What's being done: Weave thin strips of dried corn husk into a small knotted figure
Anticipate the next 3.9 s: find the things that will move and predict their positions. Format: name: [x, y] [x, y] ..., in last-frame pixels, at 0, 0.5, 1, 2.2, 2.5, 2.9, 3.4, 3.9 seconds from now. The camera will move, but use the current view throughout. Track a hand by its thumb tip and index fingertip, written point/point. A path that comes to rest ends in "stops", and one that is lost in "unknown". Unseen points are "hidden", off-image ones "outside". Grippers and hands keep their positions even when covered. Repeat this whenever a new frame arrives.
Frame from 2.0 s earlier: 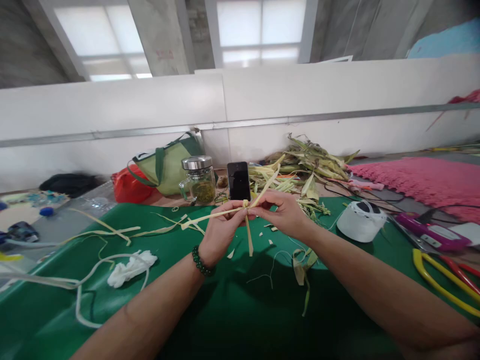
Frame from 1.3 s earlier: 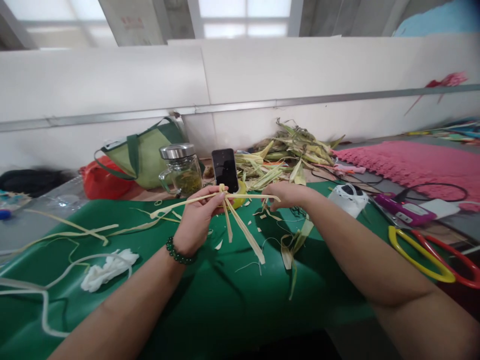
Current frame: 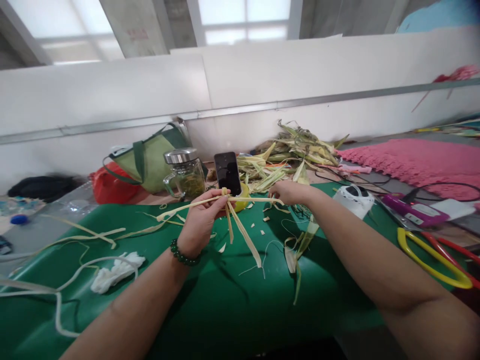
knotted corn husk strips: [226, 196] [237, 203] [238, 203] [230, 199] [226, 195] stops
left hand: [232, 194]/[230, 193] [246, 204]/[242, 202] [245, 204]/[241, 200] [237, 197]/[235, 195] [231, 195]/[230, 194] stops
right hand: [278, 200]/[270, 200] [240, 203]/[242, 208] [241, 201]/[243, 206] [271, 200]/[267, 201] [270, 206]/[263, 204] [269, 208]/[264, 208] [273, 201]/[269, 203] [278, 205]/[266, 206]

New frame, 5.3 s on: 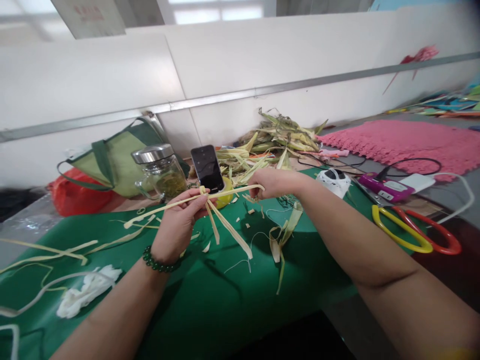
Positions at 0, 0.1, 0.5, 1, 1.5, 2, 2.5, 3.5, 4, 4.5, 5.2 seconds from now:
knotted corn husk strips: [205, 194] [204, 194] [206, 196] [219, 203] [215, 200] [216, 202] [217, 203] [219, 210] [219, 212] [217, 208] [215, 205]
left hand: [210, 193]/[210, 192] [210, 193]/[209, 192] [214, 195]/[214, 194] [220, 200]/[224, 196] [222, 201]/[221, 200] [223, 203]/[224, 202] [222, 202]/[223, 205] [228, 210]/[224, 213] [229, 211]/[226, 216] [226, 206]/[224, 209] [223, 204]/[221, 205]
right hand: [263, 195]/[254, 200] [260, 192]/[255, 196] [253, 158]/[243, 158] [220, 201]/[215, 206] [217, 203]/[219, 198] [221, 211]/[213, 202] [220, 205]/[224, 204] [219, 191]/[231, 200] [220, 192]/[224, 206] [221, 191]/[224, 198] [222, 207]/[226, 208]

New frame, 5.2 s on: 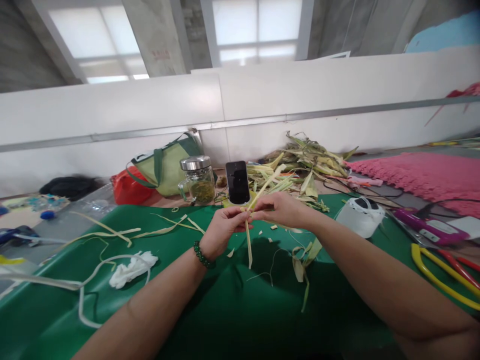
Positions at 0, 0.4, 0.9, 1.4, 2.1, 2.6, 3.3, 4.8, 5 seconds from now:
knotted corn husk strips: [247, 213] [252, 216] [245, 210] [245, 205] [243, 206] [239, 207] [245, 206] [244, 208] [247, 210]
left hand: [255, 213]/[252, 214] [258, 216]/[256, 218] [250, 206]/[251, 209] [246, 211]/[247, 205] [248, 208]/[246, 203] [248, 205]/[246, 200] [250, 209]/[251, 207] [253, 209]/[252, 212] [257, 212]/[256, 213]
right hand: [252, 216]/[255, 218] [258, 207]/[257, 211] [262, 197]/[265, 202] [255, 218]/[257, 218] [246, 228]/[241, 231] [243, 224]/[252, 216] [251, 204]/[246, 208] [253, 200]/[252, 202] [250, 206]/[254, 209]

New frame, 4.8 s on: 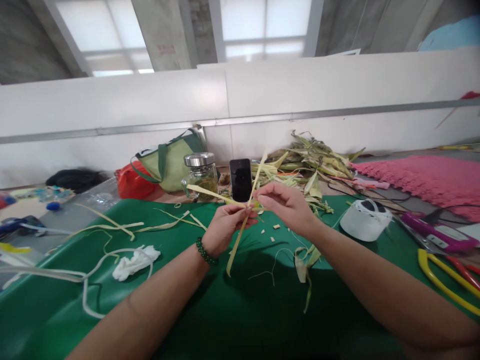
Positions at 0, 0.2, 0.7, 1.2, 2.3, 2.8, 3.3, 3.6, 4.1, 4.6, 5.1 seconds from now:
knotted corn husk strips: [248, 206] [251, 208] [256, 216] [257, 214] [256, 210] [247, 206] [251, 217] [250, 216] [247, 211] [249, 211] [244, 206]
left hand: [257, 208]/[255, 211] [261, 211]/[259, 212] [264, 211]/[263, 215] [267, 215]/[266, 218] [262, 211]/[264, 213] [257, 206]/[256, 208] [271, 220]/[265, 230] [262, 209]/[261, 225] [253, 212]/[256, 211] [255, 207]/[257, 209] [251, 199]/[253, 205]
right hand: [258, 198]/[256, 200] [254, 204]/[258, 208] [260, 201]/[263, 206] [258, 202]/[259, 207] [259, 203]/[262, 210] [248, 223]/[248, 224] [250, 215]/[249, 216] [257, 223]/[253, 224] [259, 220]/[251, 223] [262, 214]/[249, 217] [253, 213]/[263, 209]

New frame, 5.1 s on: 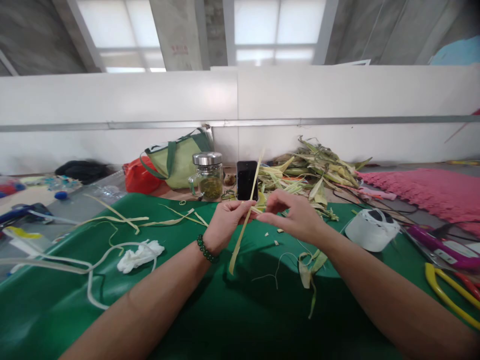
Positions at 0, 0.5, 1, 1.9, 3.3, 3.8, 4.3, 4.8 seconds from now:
left hand: [259, 200]/[259, 207] [265, 209]/[264, 208] [261, 207]/[260, 208] [263, 208]/[262, 205] [263, 208]/[262, 207] [266, 207]/[263, 212] [268, 212]/[263, 217] [265, 212]/[265, 211]
right hand: [260, 214]/[270, 211] [260, 210]/[259, 215] [265, 206]/[264, 209] [250, 224]/[248, 225] [263, 209]/[264, 215] [266, 207]/[259, 206] [264, 202]/[262, 207] [259, 232]/[248, 232]

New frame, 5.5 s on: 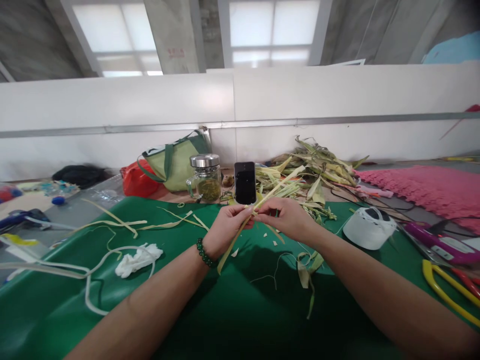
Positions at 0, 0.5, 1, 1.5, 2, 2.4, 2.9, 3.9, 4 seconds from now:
left hand: [261, 208]/[262, 214] [264, 211]/[264, 214] [259, 210]/[261, 210] [256, 208]/[257, 218] [260, 207]/[262, 206] [261, 211]/[264, 206] [255, 201]/[258, 203] [267, 212]/[267, 212] [267, 213]/[269, 213]
right hand: [256, 217]/[258, 219] [258, 211]/[256, 216] [258, 212]/[256, 208] [258, 212]/[255, 221] [256, 215]/[254, 224] [258, 212]/[255, 219] [256, 213]/[246, 214] [256, 216]/[255, 224] [256, 216]/[255, 224]

